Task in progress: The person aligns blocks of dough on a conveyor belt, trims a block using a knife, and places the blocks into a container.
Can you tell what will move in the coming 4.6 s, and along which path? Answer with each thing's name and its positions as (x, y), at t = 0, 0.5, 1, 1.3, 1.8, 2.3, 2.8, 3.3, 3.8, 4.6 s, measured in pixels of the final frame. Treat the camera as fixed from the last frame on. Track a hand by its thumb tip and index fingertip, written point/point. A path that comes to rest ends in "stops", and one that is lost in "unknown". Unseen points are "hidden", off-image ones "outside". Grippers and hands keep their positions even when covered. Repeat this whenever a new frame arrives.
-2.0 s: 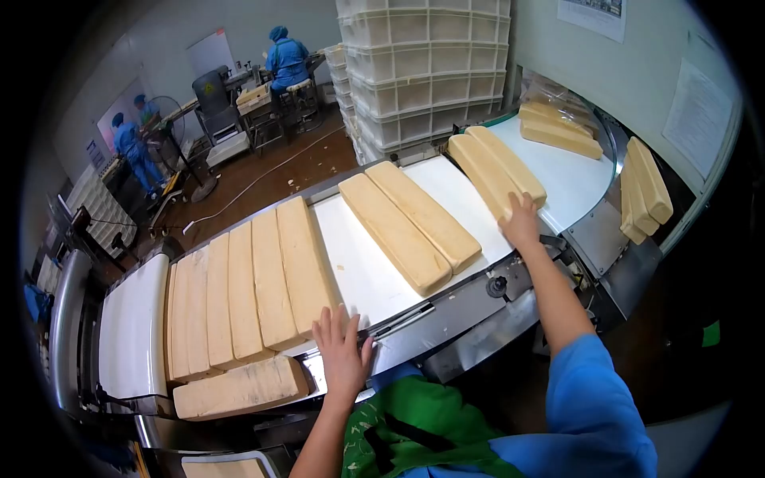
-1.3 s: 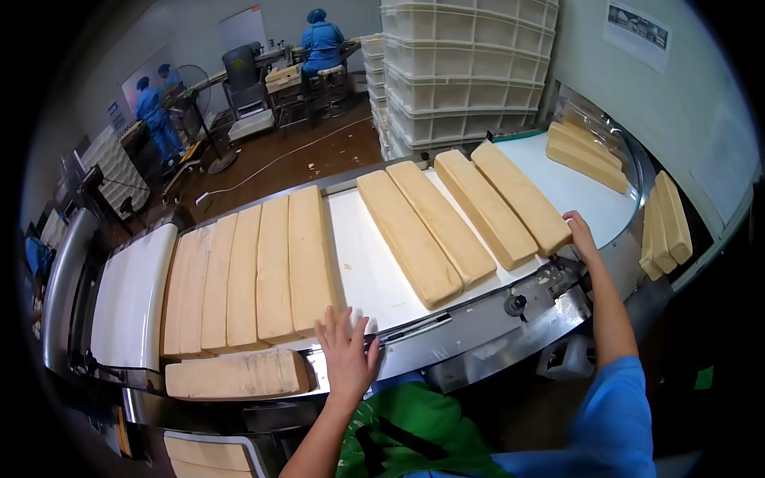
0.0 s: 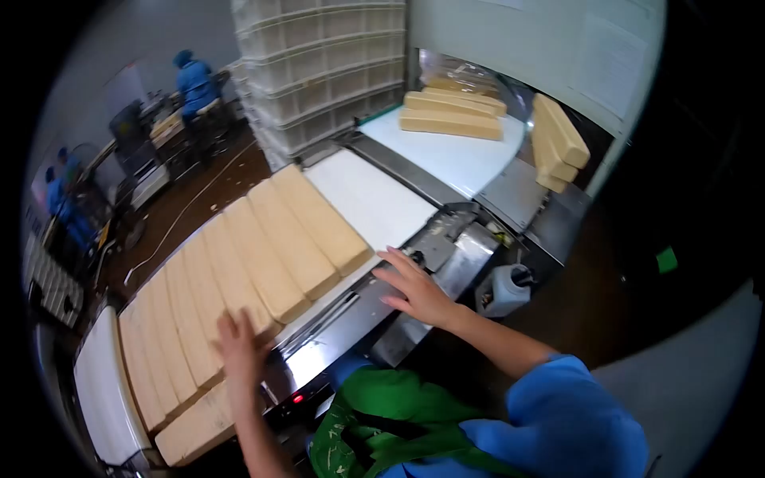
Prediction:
large white door: (681, 382) (701, 387) (687, 413) (710, 386) (732, 356) (685, 353) (681, 340) (679, 301) (670, 252) (654, 229)
left hand: (269, 348)/(241, 310) (270, 353)/(248, 316) (296, 347)/(278, 318) (289, 348)/(271, 322) (285, 345)/(267, 324) (275, 342)/(262, 322) (272, 342)/(260, 323) (291, 354)/(281, 333) stops
right hand: (386, 298)/(379, 274) (583, 427)/(590, 417) (532, 369)/(537, 356) (584, 378)/(589, 370) (612, 353)/(618, 353) (555, 397)/(561, 395) (721, 317)/(741, 308) (690, 237)/(718, 233) (628, 221)/(640, 198) (615, 196)/(615, 175)

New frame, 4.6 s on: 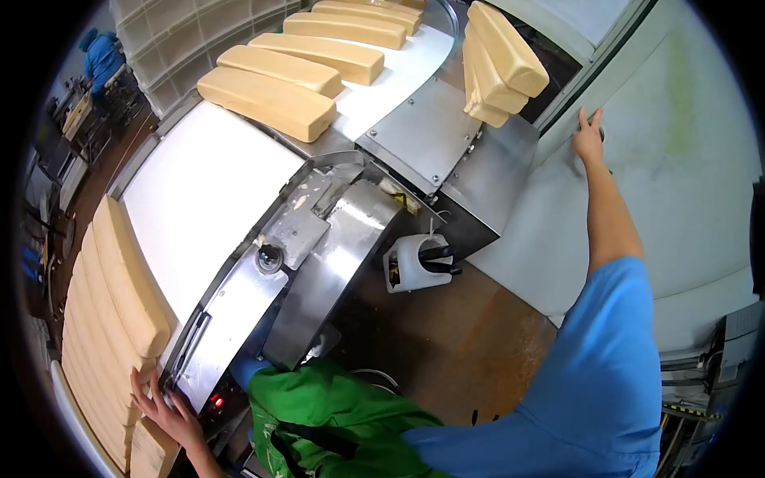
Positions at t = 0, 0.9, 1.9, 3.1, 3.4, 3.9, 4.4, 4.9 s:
pale dough block: (265, 103) (265, 103) (117, 255) hidden hidden hidden hidden hidden
pale dough block: (280, 69) (280, 69) (280, 69) (60, 351) hidden hidden hidden hidden
pale dough block: (320, 56) (320, 56) (320, 56) (320, 56) (320, 56) (201, 136) (78, 305) (64, 361)
pale dough block: (344, 30) (344, 30) (344, 30) (344, 30) (344, 30) (344, 30) (344, 30) (207, 101)
left hand: (165, 392)/(148, 373) (164, 391)/(147, 372) (160, 394)/(144, 388) (170, 391)/(154, 380) (172, 380)/(155, 368) (168, 379)/(150, 367) (165, 374)/(153, 363) (164, 372)/(155, 366)
right hand: (579, 132)/(582, 105) (580, 128)/(587, 107) (206, 276)/(186, 237) (160, 308)/(142, 270) (166, 259)/(157, 223) (277, 143)/(290, 117) (172, 275)/(162, 234) (278, 116)/(292, 87)

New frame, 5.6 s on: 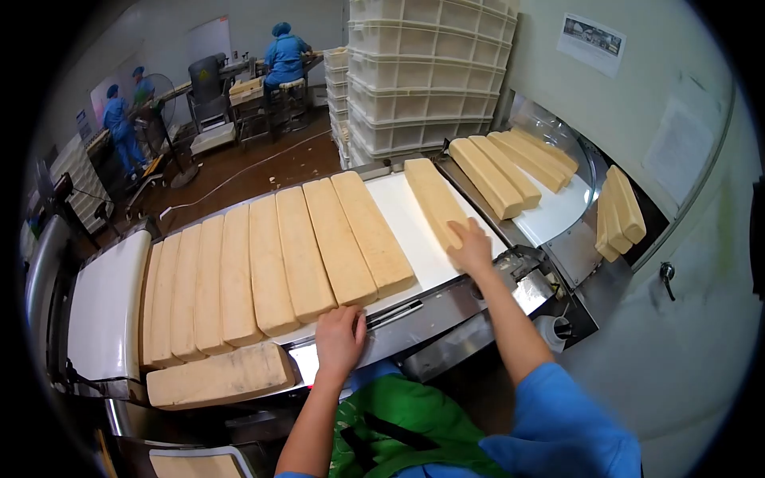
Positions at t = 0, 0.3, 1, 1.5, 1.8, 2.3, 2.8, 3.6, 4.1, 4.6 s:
pale dough block: (438, 209) (320, 251) stops
pale dough block: (485, 178) (485, 178) (468, 206) (351, 241) stops
pale dough block: (504, 171) (504, 171) (504, 171) (504, 171) (476, 173) (475, 204) (388, 227) hidden hidden hidden
right hand: (449, 249)/(451, 224) (436, 239)/(440, 216) (495, 227)/(505, 218) (451, 236)/(454, 216) (492, 216)/(503, 201) (502, 221)/(511, 203) (438, 245)/(438, 229) unknown

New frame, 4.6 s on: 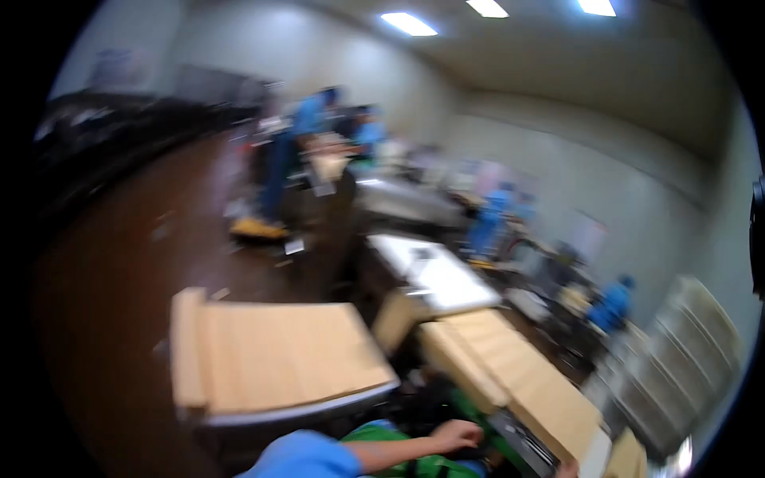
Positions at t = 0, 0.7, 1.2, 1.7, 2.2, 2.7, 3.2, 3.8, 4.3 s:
pale dough block: (645, 422) (645, 422) (628, 433) (617, 437) (613, 433) (594, 414) stops
pale dough block: (646, 440) (646, 440) (646, 440) (628, 437) (622, 434) (622, 434) (611, 448) (592, 442) (587, 447)
pale dough block: (653, 455) (653, 455) (653, 455) (653, 455) (653, 455) (653, 455) (653, 455) (653, 455) (614, 451)

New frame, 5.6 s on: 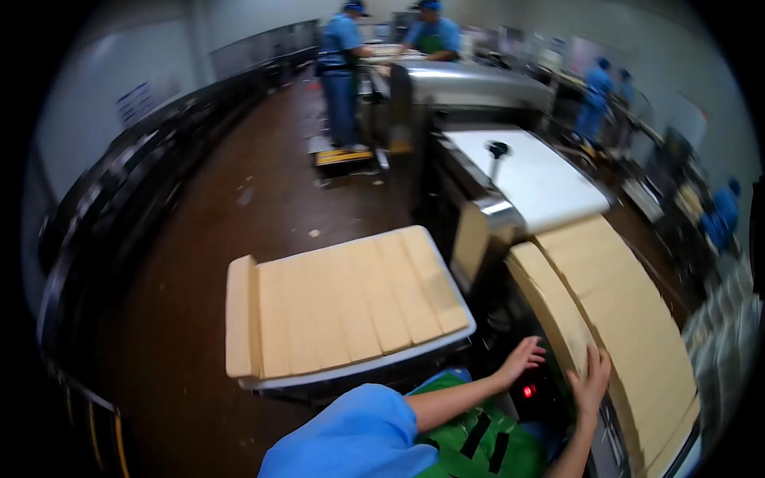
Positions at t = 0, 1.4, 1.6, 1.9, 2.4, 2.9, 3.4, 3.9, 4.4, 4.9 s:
dough block with dark smudges: (556, 313) hidden (546, 352) (545, 350) (565, 342) (575, 336) (580, 337) (584, 330) (593, 321) (603, 333)
black-bladed knife: hidden hidden hidden hidden (590, 418) (601, 387) (585, 406) (594, 404) (574, 425) (628, 389)

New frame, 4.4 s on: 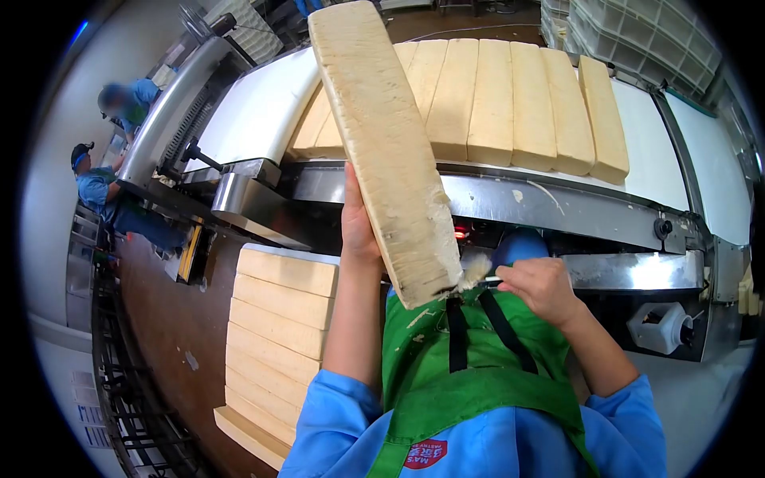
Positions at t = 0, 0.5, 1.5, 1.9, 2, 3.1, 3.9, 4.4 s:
dough block with dark smudges: (387, 153) (410, 151) (419, 147) (407, 141) (415, 145) (406, 147) (414, 152) (409, 142)
black-bladed knife: (473, 284) (442, 216) (447, 250) (450, 290) (442, 260) (470, 213) (462, 247) (461, 279)
left hand: (343, 166)/(399, 146) (361, 163)/(416, 145) (373, 158)/(421, 144) (363, 152)/(416, 138) (366, 153)/(421, 138) (361, 149)/(422, 130) (372, 158)/(429, 142) (365, 156)/(420, 137)
right hand: (500, 290)/(502, 276) (485, 230)/(490, 214) (481, 261)/(495, 254) (480, 292)/(495, 283) (477, 272)/(493, 262) (507, 227)/(524, 220) (497, 254)/(519, 250) (493, 286)/(509, 278)

